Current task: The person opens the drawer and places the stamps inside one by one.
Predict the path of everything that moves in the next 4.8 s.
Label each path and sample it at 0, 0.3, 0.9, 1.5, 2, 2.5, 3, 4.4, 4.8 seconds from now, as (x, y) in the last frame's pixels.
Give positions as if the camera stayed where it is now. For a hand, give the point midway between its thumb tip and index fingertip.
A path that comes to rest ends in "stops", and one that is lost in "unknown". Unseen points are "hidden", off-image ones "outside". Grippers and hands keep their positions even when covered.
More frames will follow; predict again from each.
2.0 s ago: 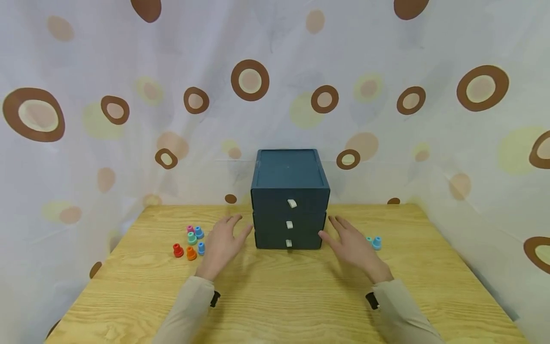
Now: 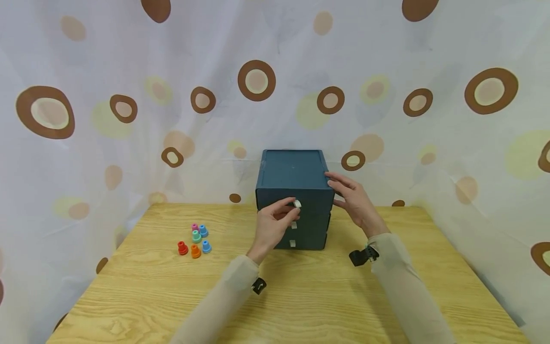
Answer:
dark blue drawer with white pull tab: (295, 201) (295, 201) (296, 205) (296, 214) (297, 220) (296, 226) (297, 231) stops
left hand: (303, 203) (305, 203) (305, 211) (307, 219) (306, 225) (306, 232) (307, 238) (279, 242) (260, 239)

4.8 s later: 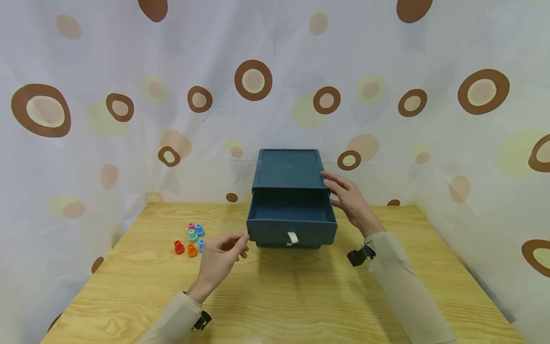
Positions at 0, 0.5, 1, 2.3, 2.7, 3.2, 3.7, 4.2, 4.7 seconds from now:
left hand: (256, 238) (231, 230) (218, 233) (183, 235) (185, 239) (190, 241) (192, 243) (192, 242) (188, 234)

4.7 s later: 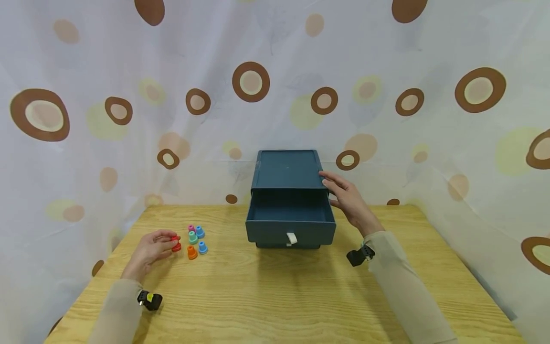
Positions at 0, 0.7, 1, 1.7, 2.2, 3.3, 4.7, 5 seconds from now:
red stamp: (176, 244) (181, 230) (187, 225) (204, 215) (216, 207) (254, 196) (275, 201) (276, 203)
left hand: (188, 236) (193, 223) (198, 218) (214, 207) (225, 200) (261, 190) (283, 197) (284, 198)

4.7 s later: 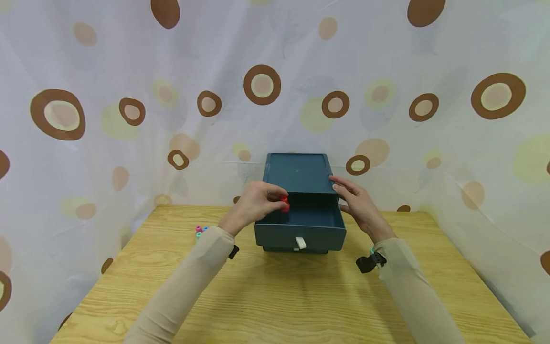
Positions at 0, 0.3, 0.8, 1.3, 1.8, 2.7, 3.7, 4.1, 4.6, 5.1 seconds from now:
left hand: (292, 201) (293, 202) (293, 201) (285, 194) (257, 199) (232, 209) (213, 225) (211, 233) (212, 246) (211, 249)

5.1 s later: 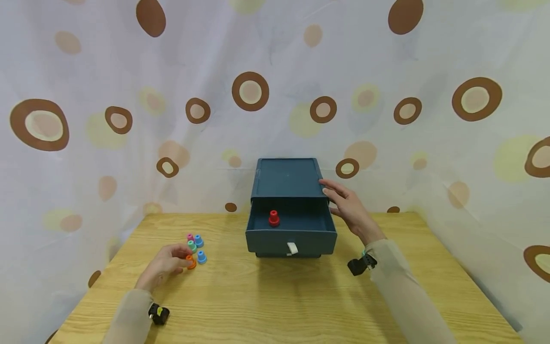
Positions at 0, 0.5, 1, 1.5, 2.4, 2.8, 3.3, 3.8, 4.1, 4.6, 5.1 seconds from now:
orange stamp: (191, 262) (189, 262) (189, 261) (186, 251) (200, 222) (213, 214) (226, 208) (241, 199) (251, 196) (269, 198) (275, 200)
left hand: (203, 256) (202, 257) (201, 255) (199, 245) (212, 215) (224, 207) (236, 202) (250, 195) (259, 193) (277, 196) (283, 195)

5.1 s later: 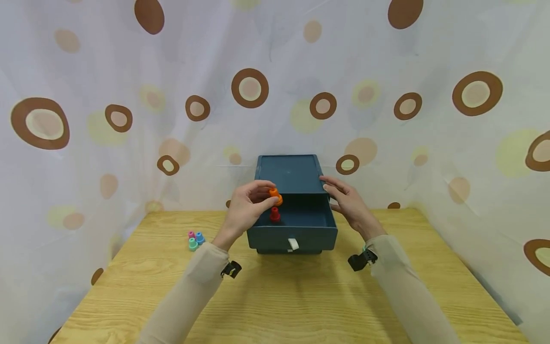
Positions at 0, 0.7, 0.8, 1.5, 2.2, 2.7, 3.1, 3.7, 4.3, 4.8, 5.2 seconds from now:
orange stamp: (276, 197) (288, 203) (290, 204) (291, 207) (289, 215) stops
left hand: (284, 192) (296, 200) (297, 200) (299, 203) (300, 204) (297, 196) (285, 192) (268, 195) (250, 199) (239, 207) (228, 216)

